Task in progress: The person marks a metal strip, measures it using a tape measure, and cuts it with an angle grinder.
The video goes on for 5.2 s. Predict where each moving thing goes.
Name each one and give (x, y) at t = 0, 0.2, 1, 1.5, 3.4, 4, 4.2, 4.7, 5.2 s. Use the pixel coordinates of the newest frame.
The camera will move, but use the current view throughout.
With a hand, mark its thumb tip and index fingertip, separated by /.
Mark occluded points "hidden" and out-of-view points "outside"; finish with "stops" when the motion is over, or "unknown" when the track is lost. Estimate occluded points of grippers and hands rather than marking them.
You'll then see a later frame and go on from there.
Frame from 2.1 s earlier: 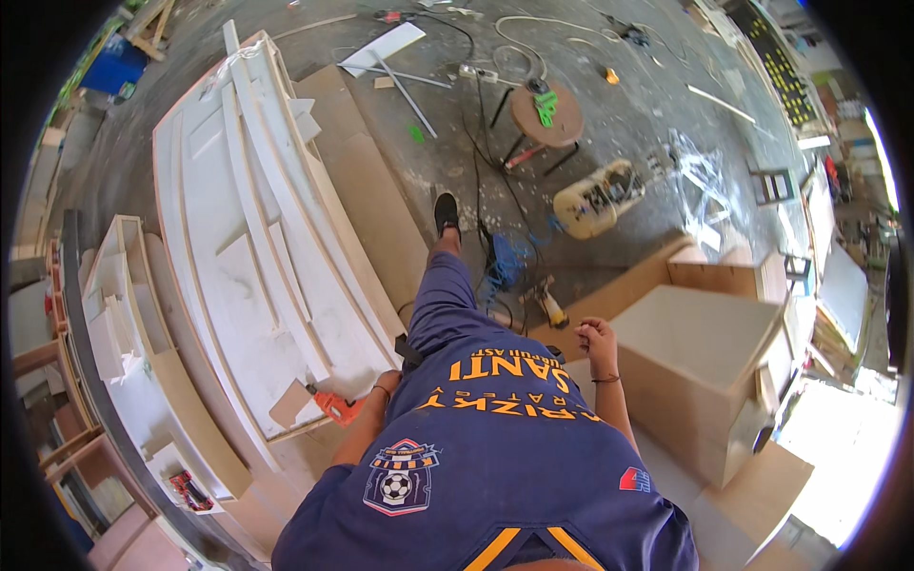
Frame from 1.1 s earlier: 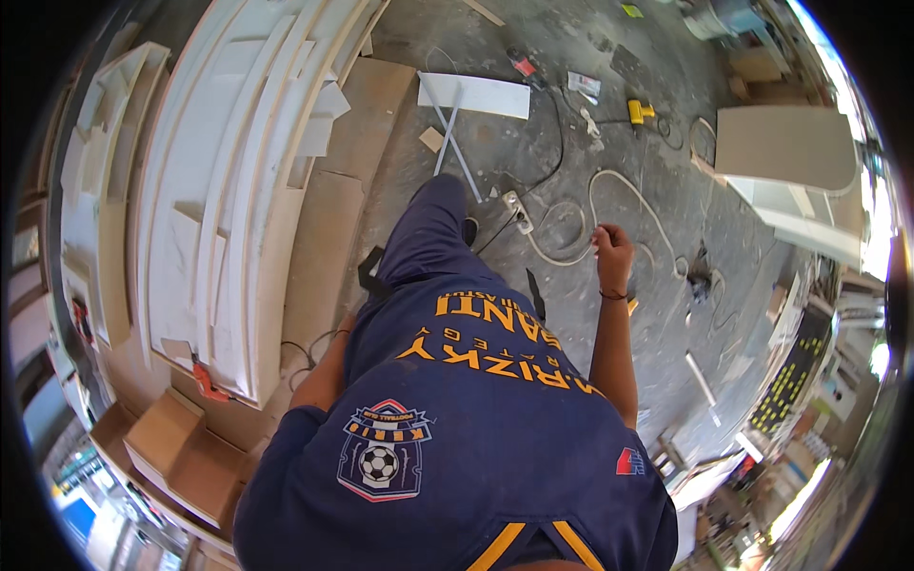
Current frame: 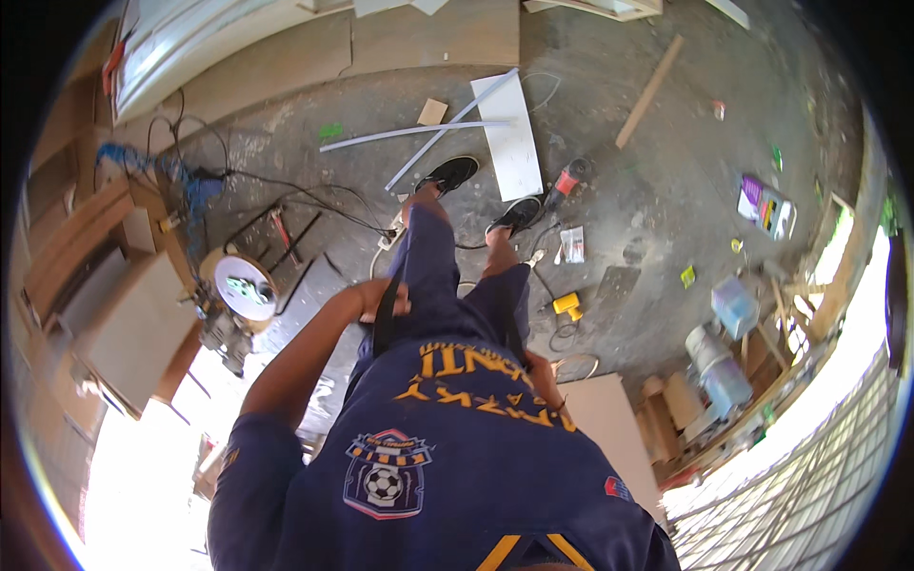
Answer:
small wooden block: (433, 111) (433, 111) (427, 107) (478, 116) (498, 130) stops
black tape measure with yellow blade: hidden (380, 349) (411, 119) hidden (475, 145) (475, 144) (474, 143) (473, 152) (475, 155)
short dark green pencil: hidden hidden (516, 142) (522, 124) (502, 139) stops
left hand: (410, 310)/(396, 311) (425, 330)/(417, 333) (430, 106)/(416, 92) (457, 117)/(464, 115) (490, 151)/(500, 123) (492, 149)/(500, 125) (492, 149)/(498, 123) (488, 142)/(492, 127) (483, 134)/(493, 128)
right hand: (510, 371)/(509, 357) (532, 319)/(530, 313) (508, 144)/(507, 140) (517, 125)/(514, 119) (501, 142)/(500, 136) stops

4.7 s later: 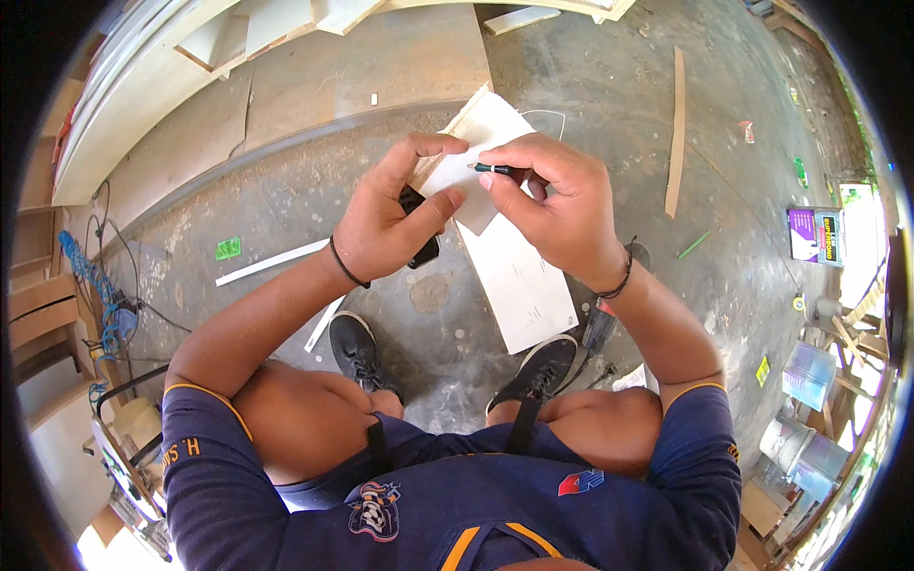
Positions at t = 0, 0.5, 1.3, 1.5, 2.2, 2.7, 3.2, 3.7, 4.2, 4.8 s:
left hand: (455, 196)/(460, 154) (437, 173)/(461, 156) (430, 168)/(461, 157) (430, 170)/(462, 156) (433, 174)/(467, 158) (434, 175)/(464, 160) (429, 173)/(459, 157) stops

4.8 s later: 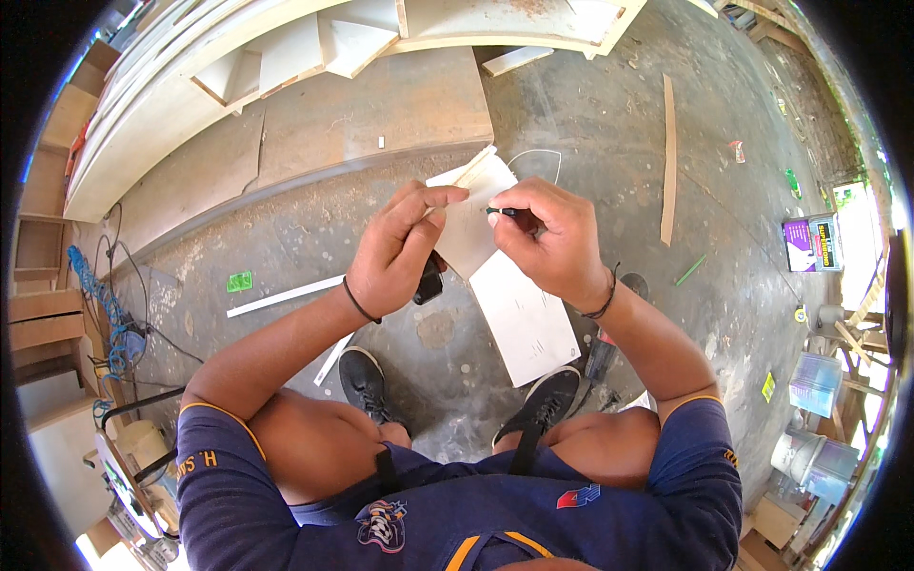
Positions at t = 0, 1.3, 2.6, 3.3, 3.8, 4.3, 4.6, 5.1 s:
short dark green pencil: (506, 211) (509, 204) (490, 234) (489, 235) (492, 241) (502, 228) (497, 227) (506, 226)
right hand: (499, 218)/(500, 206) (499, 216)/(503, 202) (485, 243)/(488, 229) (486, 244)/(489, 231) (486, 247)/(491, 236) (491, 237)/(499, 225) (491, 232)/(496, 223) (496, 231)/(503, 221)

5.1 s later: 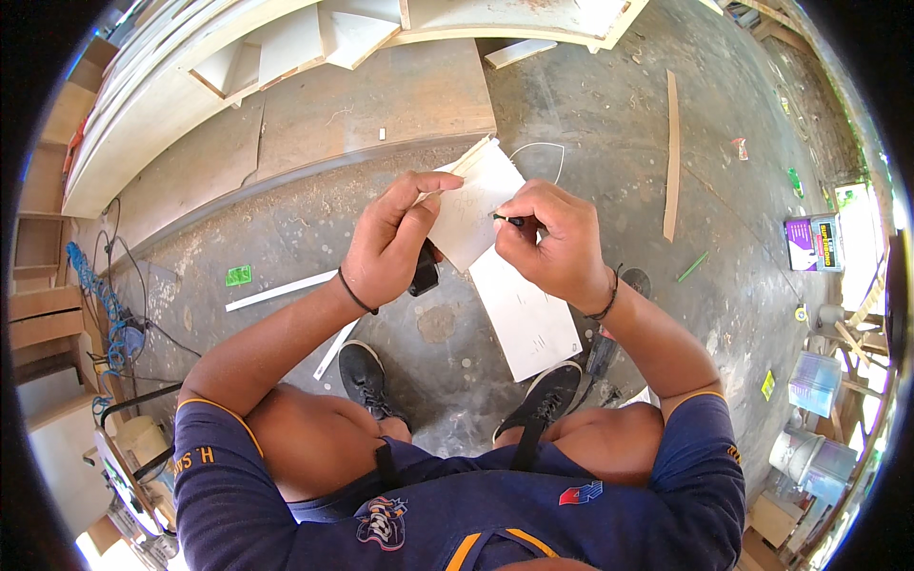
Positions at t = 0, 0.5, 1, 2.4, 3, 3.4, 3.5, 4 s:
short dark green pencil: (511, 220) (509, 223) (508, 226) (519, 208) (519, 204) (519, 215) (529, 202) (529, 196)
right hand: (502, 225)/(509, 215) (500, 227)/(507, 218) (499, 231)/(508, 223) (512, 216)/(515, 204) (515, 210)/(520, 199) (517, 217)/(520, 206) (520, 210)/(525, 199) (519, 200)/(529, 193)

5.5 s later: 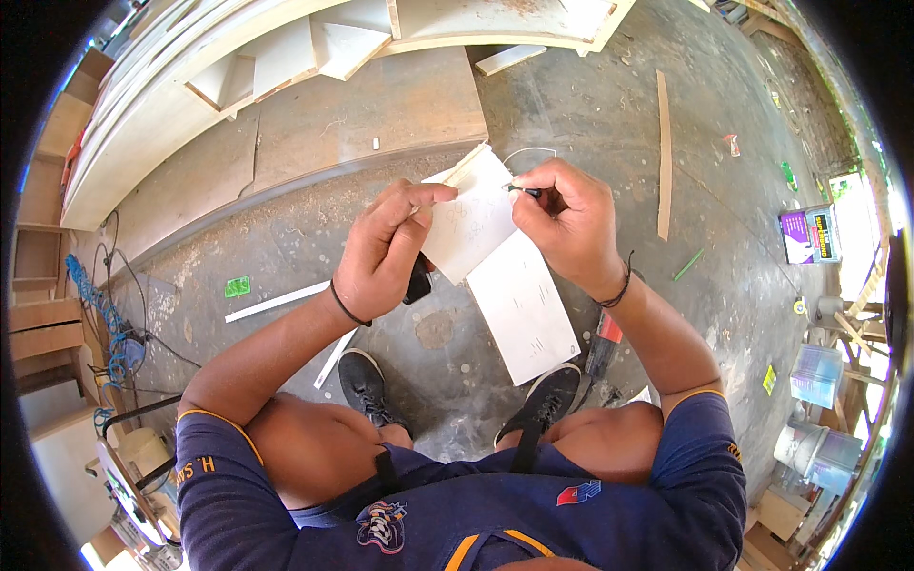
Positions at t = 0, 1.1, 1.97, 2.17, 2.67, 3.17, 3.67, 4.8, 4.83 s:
small wooden block: (468, 211) (358, 243) (336, 258) stops
long silver metal strip: (326, 285) (326, 285) (326, 285) (326, 285) (360, 273) (410, 272) (399, 260) stops
black tape measure with yellow blade: (417, 283) (326, 290) (305, 293) (304, 292) (368, 318) (360, 363) (478, 315) (426, 331) (420, 332)
left hand: (420, 211)/(449, 200) (337, 240)/(339, 225) (313, 253)/(318, 237) (312, 253)/(314, 236) (371, 323)/(368, 308) (369, 367)/(361, 354) (459, 250)/(463, 267) (442, 311)/(429, 313) (434, 312)/(423, 317)
right hand: (518, 199)/(525, 190) (777, 381)/(767, 353) (648, 388)/(625, 376) (645, 348)/(621, 337) (472, 245)/(460, 222) (484, 245)/(470, 241) (480, 298)/(467, 296) (515, 213)/(512, 217) (522, 198)/(519, 202)

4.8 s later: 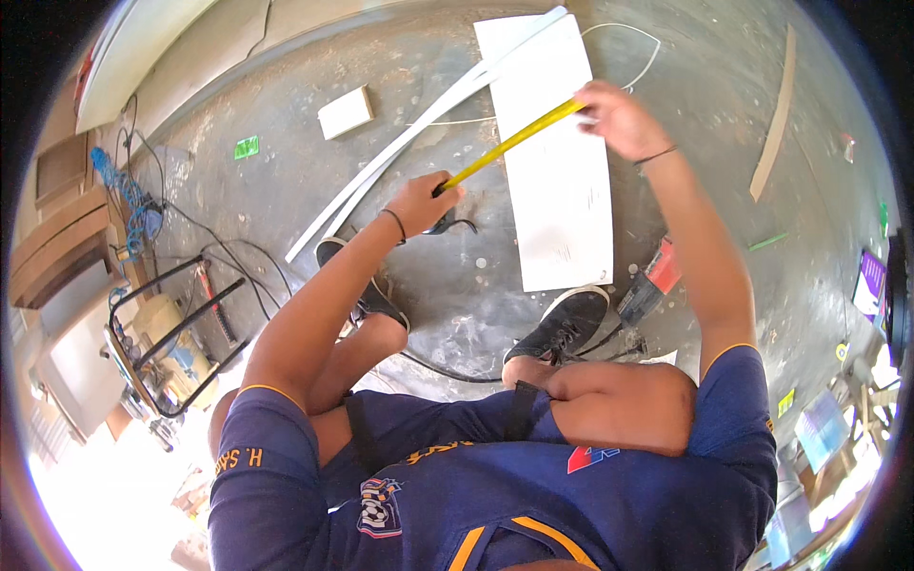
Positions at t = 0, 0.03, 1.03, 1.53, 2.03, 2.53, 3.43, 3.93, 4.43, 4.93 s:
long silver metal strip: (411, 131) (411, 131) (505, 150) (507, 151) (510, 143) (505, 144) (503, 141) (507, 140) (493, 148) (487, 150)
black tape measure with yellow blade: (438, 214) (431, 214) (440, 202) (480, 204) (466, 197) (482, 195) (431, 189) (437, 190) stops
left hand: (464, 193)/(451, 191) (455, 192)/(442, 194) (465, 164)/(454, 187) (513, 171)/(497, 193) (499, 168)/(481, 188) (519, 169)/(497, 170) (456, 162)/(436, 165) stops
right hand: (582, 95)/(578, 99) (596, 80)/(591, 83) (581, 125)/(573, 120) (645, 138)/(637, 134) (648, 130)/(641, 125) (663, 132)/(660, 134) (665, 136)/(662, 140) (666, 114)/(660, 118) (654, 111)/(650, 119) (534, 131)/(538, 129)

